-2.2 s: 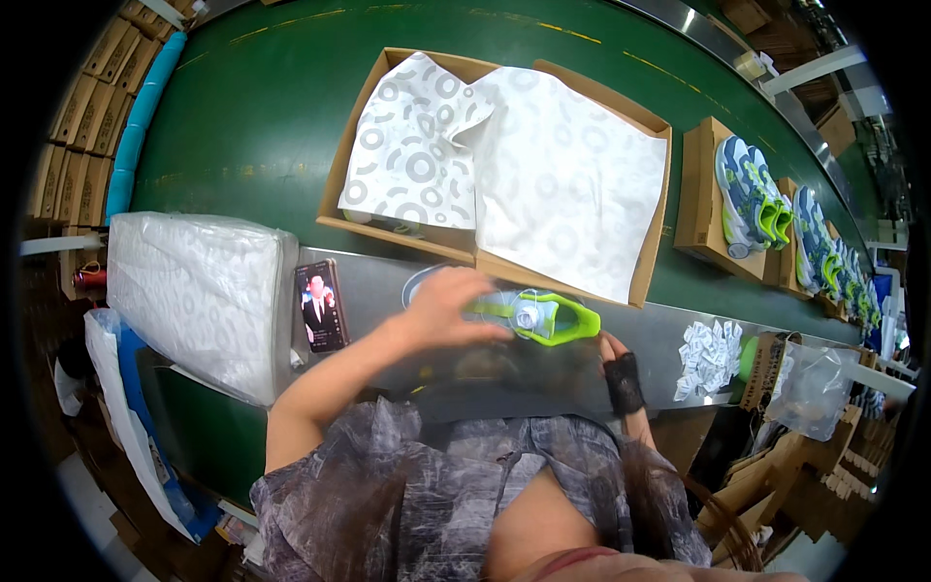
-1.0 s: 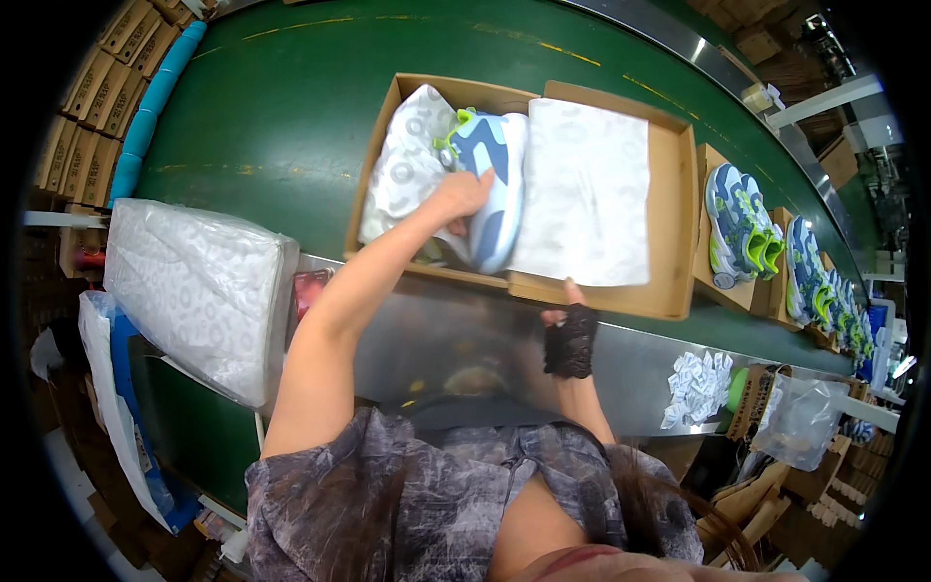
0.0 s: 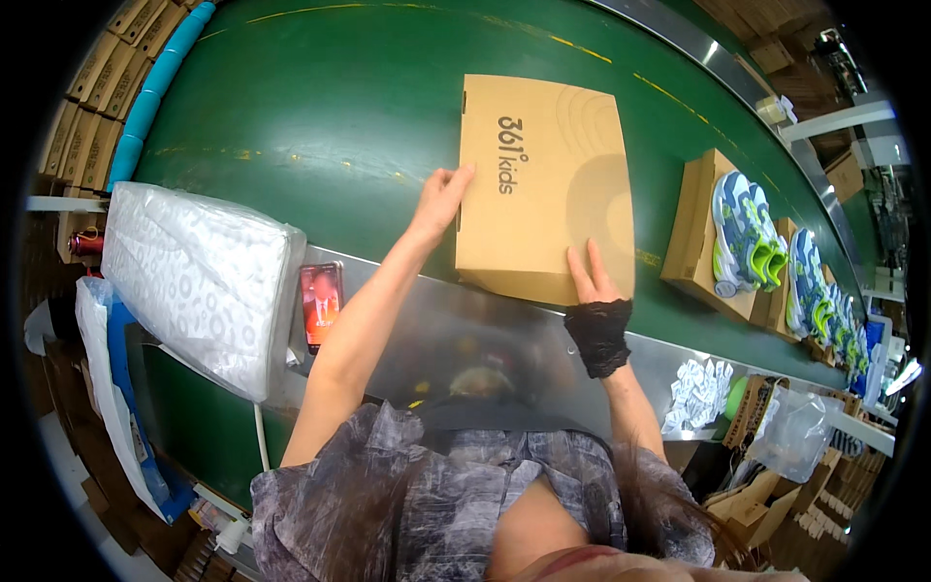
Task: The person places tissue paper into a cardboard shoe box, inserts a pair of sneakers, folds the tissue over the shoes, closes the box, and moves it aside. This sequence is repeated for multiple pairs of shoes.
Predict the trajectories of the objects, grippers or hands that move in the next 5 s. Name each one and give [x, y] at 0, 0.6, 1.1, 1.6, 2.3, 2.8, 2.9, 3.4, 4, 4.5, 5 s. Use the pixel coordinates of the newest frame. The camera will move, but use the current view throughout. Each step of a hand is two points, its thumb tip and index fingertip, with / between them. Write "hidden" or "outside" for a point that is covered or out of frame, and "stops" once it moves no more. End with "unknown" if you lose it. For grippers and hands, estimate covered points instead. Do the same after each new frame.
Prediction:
brown cardboard shoe box: [545, 186] [571, 267] [577, 279] [550, 292] [544, 272] [552, 272] [549, 267] [546, 271] [554, 261] [422, 265] [191, 443]
left hand: [471, 165]/[471, 185] [504, 264]/[494, 263] [500, 257]/[486, 260] [492, 304]/[483, 299] [503, 296]/[487, 287] [464, 155]/[453, 164] [459, 149]/[454, 161] [447, 168]/[443, 163] [494, 246]/[469, 213] [251, 282]/[291, 244] [186, 470]/[189, 433]
right hand: [585, 297]/[573, 252] [535, 367]/[538, 354] [546, 363]/[548, 350] [543, 379]/[549, 378] [542, 368]/[545, 362] [552, 370]/[554, 372] [554, 366]/[557, 369] [551, 379]/[553, 383] [558, 361]/[560, 356] [599, 321]/[624, 302] [575, 314]/[587, 298]

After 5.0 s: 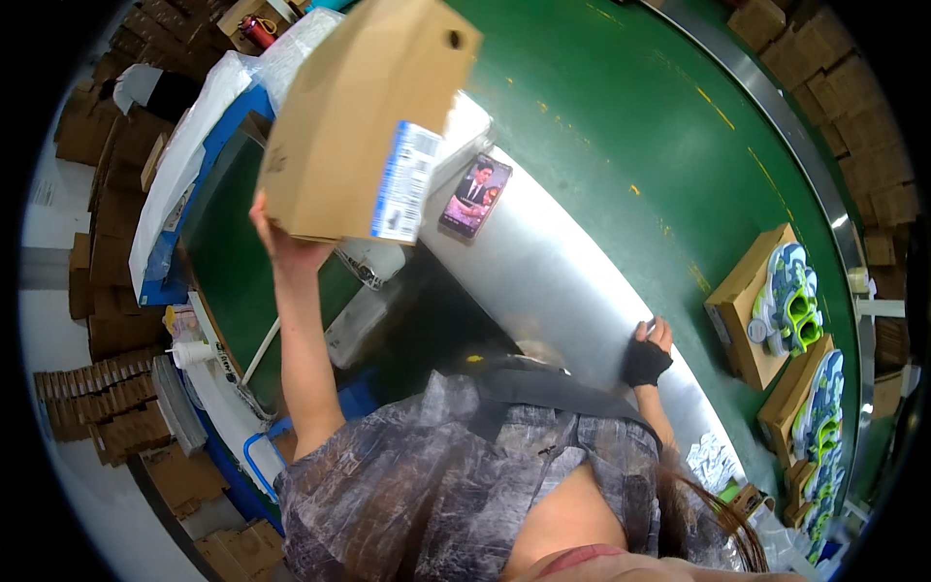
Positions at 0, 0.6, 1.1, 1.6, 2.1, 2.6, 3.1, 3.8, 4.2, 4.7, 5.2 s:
brown cardboard shoe box: [364, 124] [289, 221] [289, 221] [289, 221] hidden hidden hidden hidden hidden hidden hidden
brown cardboard shoe box: [749, 308] [749, 308] [749, 308] [749, 308] [749, 308] [722, 259] [701, 270] [690, 243] stops
blue and lime sneaker: [780, 298] [780, 298] [780, 298] [734, 280] [578, 335] [571, 339] stops
blue and lime sneaker: [806, 306] [806, 306] [806, 306] [771, 275] [598, 299] stops
white patterned tissue sheet: hidden hidden hidden hidden hidden hidden hidden [363, 125] [354, 107] [626, 143] [691, 254]
left hand: [263, 192]/[303, 169] [453, 218]/[479, 230] [574, 274]/[574, 288] [550, 256]/[553, 249] [620, 273]/[616, 271] [647, 270]/[638, 264] [655, 270]/[656, 249] [385, 155]/[377, 158] [314, 87]/[314, 98] [761, 225]/[757, 194] [600, 182]/[593, 139]
right hand: [644, 325]/[659, 317] [652, 327]/[665, 322] [747, 315]/[777, 304] [728, 342]/[746, 334] [634, 359]/[639, 337] [708, 313]/[743, 284] [683, 406]/[692, 407] [648, 396]/[671, 395] [681, 398]/[705, 399] [714, 243]/[735, 240] [780, 431]/[778, 452]

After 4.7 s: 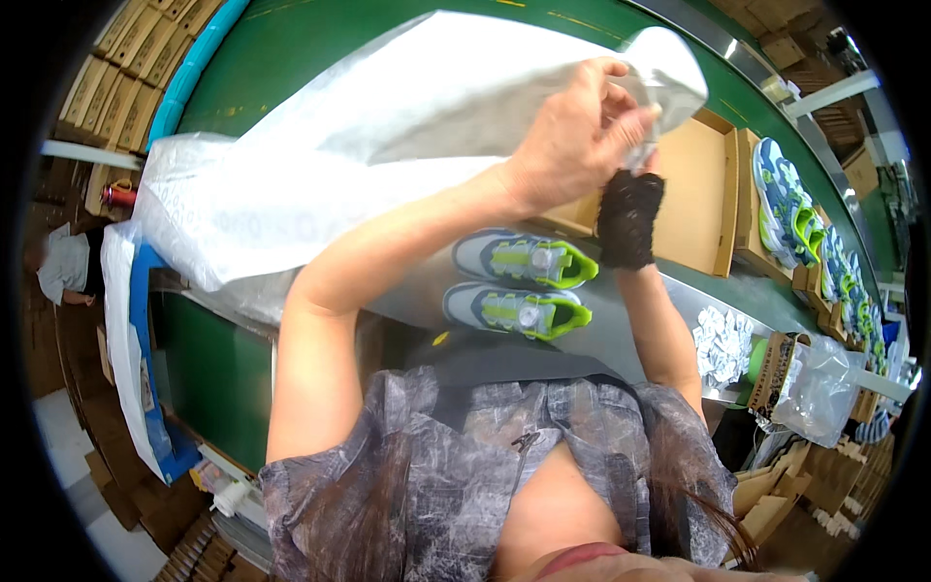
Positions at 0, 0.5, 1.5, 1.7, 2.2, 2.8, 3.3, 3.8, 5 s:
blue and lime sneaker: [516, 310] [516, 310] [507, 307] [503, 292] [692, 188] hidden hidden hidden hidden
white patterned tissue sheet: [451, 109] [597, 161] [612, 170] [605, 162] [576, 149] [523, 86] [566, 142] [551, 127] [535, 127]
left hand: [646, 120]/[627, 82] [468, 143]/[439, 105] [442, 128]/[431, 154] [433, 121]/[423, 135] [401, 105]/[388, 126] [456, 50]/[483, 66] [495, 191]/[502, 144] [495, 213]/[491, 188] [476, 140]/[453, 121]
right hand: [607, 153]/[631, 134] [778, 281]/[786, 300] [538, 327]/[546, 302] [532, 314]/[538, 273] [706, 209]/[688, 191] [478, 156]/[487, 162] [646, 217]/[667, 218] [467, 102]/[479, 72] [566, 254]/[580, 215]

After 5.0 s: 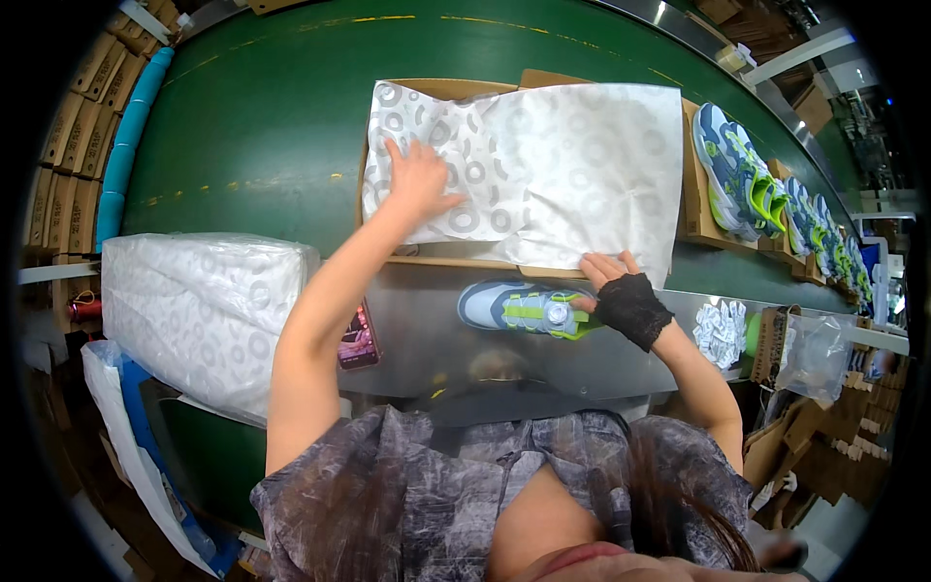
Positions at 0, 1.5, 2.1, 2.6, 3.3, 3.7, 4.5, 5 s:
brown cardboard shoe box: [516, 175] [531, 162] [540, 210] [337, 310] [277, 545] [277, 545] hidden hidden
brown cardboard shoe box: [706, 189] [706, 189] [706, 189] [706, 189] [706, 189] [706, 189] [706, 189] [682, 176]
blue and lime sneaker: [724, 172] [724, 172] [724, 172] [724, 172] [724, 172] [719, 196] [576, 367] [539, 363]
blue and lime sneaker: [755, 178] [755, 178] [755, 178] [755, 178] [755, 178] [749, 190] [593, 314] [547, 310]
left hand: [462, 193]/[432, 173] [432, 169]/[448, 170] [479, 186]/[500, 187] [212, 304]/[246, 260] [345, 370]/[373, 364] [493, 344]/[496, 357] [587, 266]/[570, 241] [605, 271]/[567, 276]
right hand: [578, 304]/[586, 262] [595, 262]/[590, 224] [644, 275]/[645, 234] [574, 312]/[587, 274] [614, 279]/[627, 247] [717, 198]/[729, 171] [615, 363]/[619, 352] [672, 234]/[686, 200]

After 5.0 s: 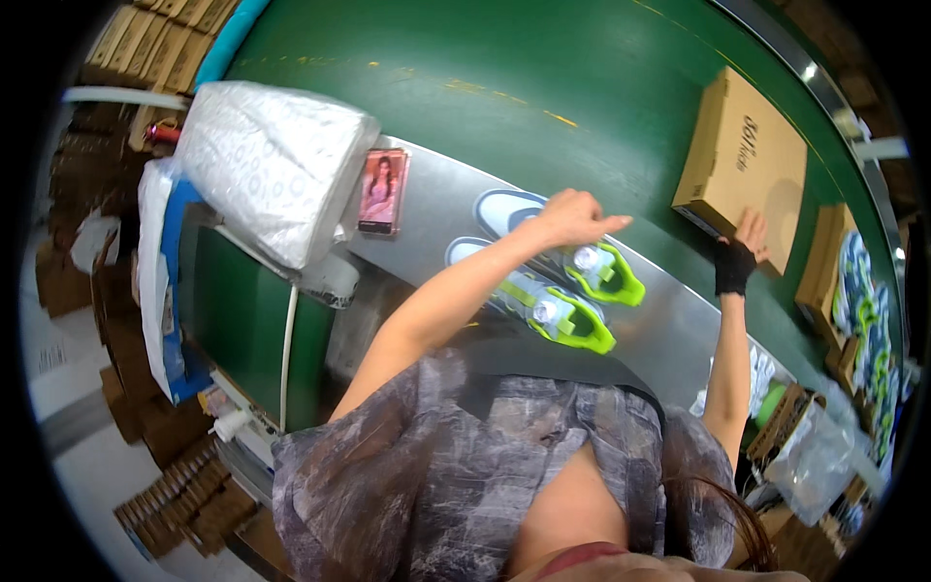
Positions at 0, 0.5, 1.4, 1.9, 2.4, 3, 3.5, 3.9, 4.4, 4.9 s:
brown cardboard shoe box: [742, 167] [692, 172] [657, 156] stops
blue and lime sneaker: [535, 301] [535, 301] [535, 301] [535, 301] [535, 301] [535, 301] [535, 301] [535, 301] [594, 203] hidden
small white desiccant packet: hidden hidden hidden [742, 355] [582, 119] hidden hidden hidden hidden hidden
white patterned tissue sheet: hidden hidden [267, 171] [262, 173] [371, 132] [638, 164] [664, 161] [662, 177] [693, 143] [656, 120]
left hand: [629, 227]/[594, 223] [617, 207]/[594, 197] [293, 185]/[290, 184] [248, 188]/[248, 193] [301, 54]/[347, 37] [532, 139]/[529, 92] [486, 112]/[484, 118] [484, 112]/[480, 119] [489, 101]/[481, 104] [598, 97]/[596, 91]
right hand: [726, 242]/[748, 209] [766, 323]/[765, 315] [709, 346]/[716, 348] [737, 345]/[734, 348] [508, 218]/[539, 125] [848, 293]/[849, 309] [809, 308]/[836, 333] [673, 309]/[682, 294] [645, 286]/[651, 260] [572, 165]/[578, 155]

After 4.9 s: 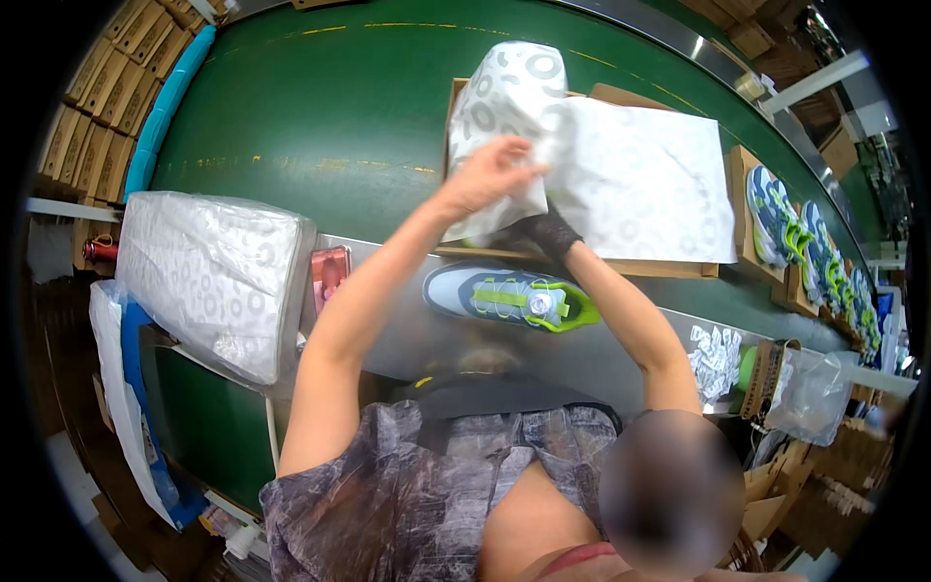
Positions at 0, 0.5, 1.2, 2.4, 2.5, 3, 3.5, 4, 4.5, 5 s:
brown cardboard shoe box: [582, 182] [582, 182] [582, 182] [512, 151] [491, 153] [487, 157] [360, 200] [181, 393] [201, 463] [201, 463]
blue and lime sneaker: [512, 298] [512, 298] [523, 281] [518, 140] hidden hidden hidden hidden hidden hidden
white patterned tissue sheet: [582, 167] [553, 178] [547, 176] [547, 176] hidden hidden hidden hidden hidden hidden
left hand: [526, 161]/[520, 152] [507, 243]/[503, 209] [500, 312]/[493, 260] [397, 166]/[412, 170] [398, 170]/[410, 174] [423, 160]/[449, 164] [240, 229]/[287, 203] [176, 445]/[188, 406] [302, 337]/[306, 320] [487, 322]/[479, 288]
right hand: [509, 226]/[511, 213] [601, 263]/[620, 241] [606, 310]/[605, 287] [578, 239]/[585, 213] [566, 242]/[550, 201] [582, 234]/[550, 190] [576, 253]/[588, 226] [561, 290]/[571, 268] [560, 292]/[573, 271] [559, 310]/[572, 292]

